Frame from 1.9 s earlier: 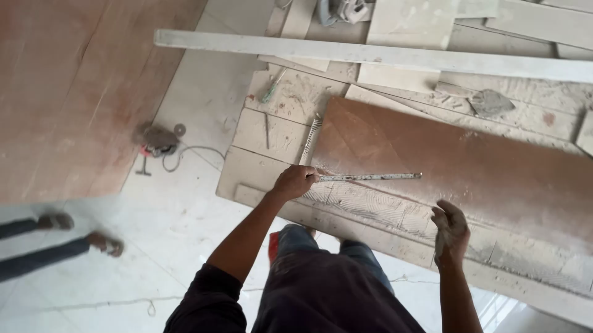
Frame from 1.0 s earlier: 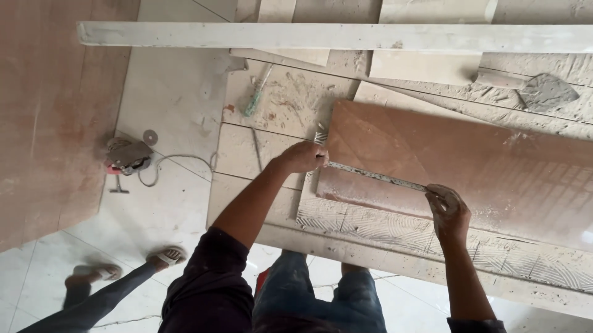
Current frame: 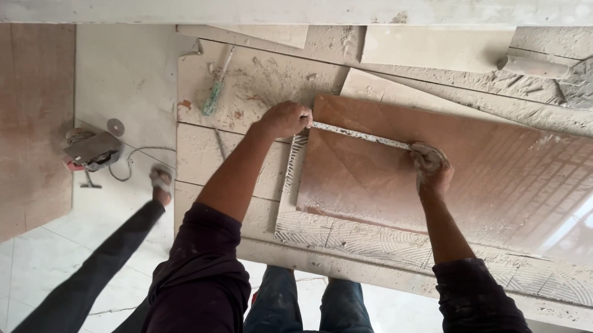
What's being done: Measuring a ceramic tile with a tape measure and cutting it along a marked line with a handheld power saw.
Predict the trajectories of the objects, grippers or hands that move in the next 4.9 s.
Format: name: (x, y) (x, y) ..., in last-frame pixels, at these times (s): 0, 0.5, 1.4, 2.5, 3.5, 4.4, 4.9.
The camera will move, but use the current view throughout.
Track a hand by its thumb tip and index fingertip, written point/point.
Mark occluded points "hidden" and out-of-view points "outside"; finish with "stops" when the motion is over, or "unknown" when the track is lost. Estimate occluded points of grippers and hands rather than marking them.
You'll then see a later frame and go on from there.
right hand: (412, 152)/(414, 146) (411, 151)/(413, 144) (411, 157)/(413, 149) (413, 153)/(417, 142) (409, 152)/(413, 145) (412, 147)/(414, 144) (424, 155)/(424, 153)

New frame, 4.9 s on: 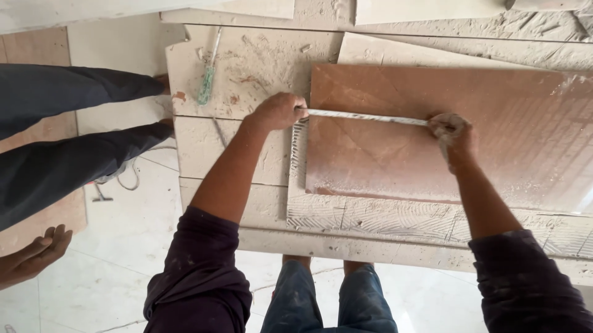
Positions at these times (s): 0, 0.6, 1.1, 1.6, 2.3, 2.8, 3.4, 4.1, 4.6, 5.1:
tape measure with worn white blade: (365, 117) (377, 120) (378, 116) (382, 114) (385, 112) (386, 110) (383, 109) (384, 106) (384, 105) (390, 74)
left hand: (307, 114)/(301, 115) (291, 110)/(288, 111) (296, 107)/(293, 109) (303, 105)/(300, 107) (304, 103)/(302, 104) (306, 103)/(301, 106) (304, 99)/(303, 103) (305, 100)/(302, 102) (305, 98)/(303, 99) (304, 73)/(302, 81)
right hand: (433, 124)/(433, 121) (470, 128)/(468, 126) (467, 125)/(473, 122) (468, 123)/(471, 121) (470, 120)/(472, 118) (465, 126)/(468, 115) (453, 122)/(462, 109) (457, 117)/(464, 106) (459, 117)/(468, 104) (460, 122)/(469, 109)

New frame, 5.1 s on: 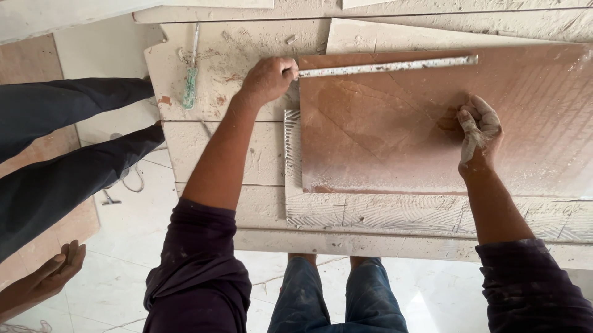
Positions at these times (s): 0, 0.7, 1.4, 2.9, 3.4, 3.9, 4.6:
tape measure with worn white blade: (385, 67) (385, 62) (385, 62) (387, 58) (383, 59) (382, 55) (380, 48)
left hand: (294, 72)/(294, 80) (292, 60)/(293, 64) (293, 63)/(293, 63) (290, 56)/(292, 63) (292, 57)/(291, 60) (292, 54)/(291, 61) (288, 48)/(291, 55)
right hand: (463, 113)/(473, 98) (459, 114)/(464, 102) (459, 114)/(463, 104) (485, 68)/(489, 52) (477, 61)/(477, 56) (480, 53)/(479, 53) (487, 44)/(479, 49)

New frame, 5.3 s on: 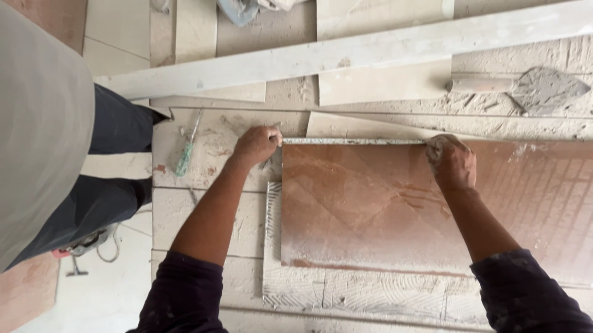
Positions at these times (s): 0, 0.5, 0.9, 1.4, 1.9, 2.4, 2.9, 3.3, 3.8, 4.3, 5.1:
tape measure with worn white blade: (352, 142) (353, 139) (357, 135) (354, 143) (353, 137) (355, 127) (357, 130) (357, 130) (358, 133) (357, 152) (358, 190)
left hand: (277, 137)/(278, 143) (275, 136)/(278, 141) (275, 131)/(279, 137) (275, 133)/(277, 139) (274, 130)/(275, 135) (278, 128)/(281, 134) (279, 127)/(282, 131) (280, 129)/(283, 135) (283, 136)/(283, 141) (282, 155)/(282, 159) (284, 191)/(284, 196)
right hand: (432, 145)/(432, 147) (432, 146)/(433, 139) (439, 141)/(441, 137) (441, 153)/(443, 142) (448, 147)/(448, 141) (435, 133)/(438, 131) (434, 136)/(438, 133) (436, 133)/(441, 127) (436, 137)/(440, 132) (433, 155)/(435, 150) (432, 198)/(437, 193)

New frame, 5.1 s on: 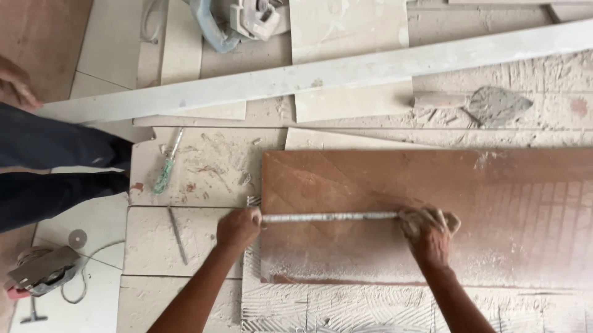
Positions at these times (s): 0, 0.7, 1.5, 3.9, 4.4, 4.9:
tape measure with worn white blade: (329, 216) (335, 252) (335, 277) hidden hidden outside
left hand: (256, 221)/(257, 225) (257, 252)/(259, 258) (259, 279)/(261, 282) unknown
right hand: (400, 221)/(404, 215) (412, 254)/(413, 254) (412, 285)/(413, 284) unknown

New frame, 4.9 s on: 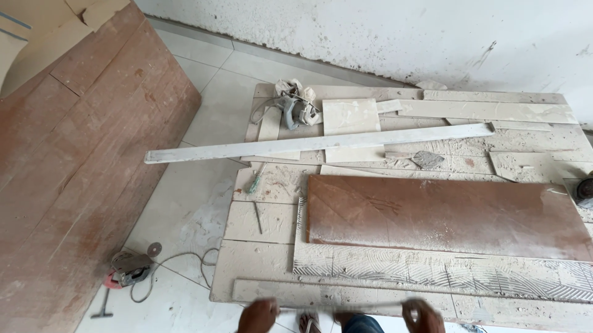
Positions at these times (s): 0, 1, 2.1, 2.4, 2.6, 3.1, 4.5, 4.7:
tape measure with worn white blade: (339, 309) (351, 316) (325, 267) (321, 188) (320, 164) (318, 177) (314, 251) (314, 247)
long glossy brown ceramic tile: (444, 216) (444, 216) (444, 216) (444, 216) (414, 210) (411, 218) (408, 235) (408, 235)
left hand: (274, 306)/(273, 313) (287, 322)/(288, 326) (269, 291)/(267, 298) (284, 217)/(283, 224) (296, 190)/(296, 193) (294, 196)/(294, 199) (278, 219)/(271, 224) (286, 212)/(280, 215)

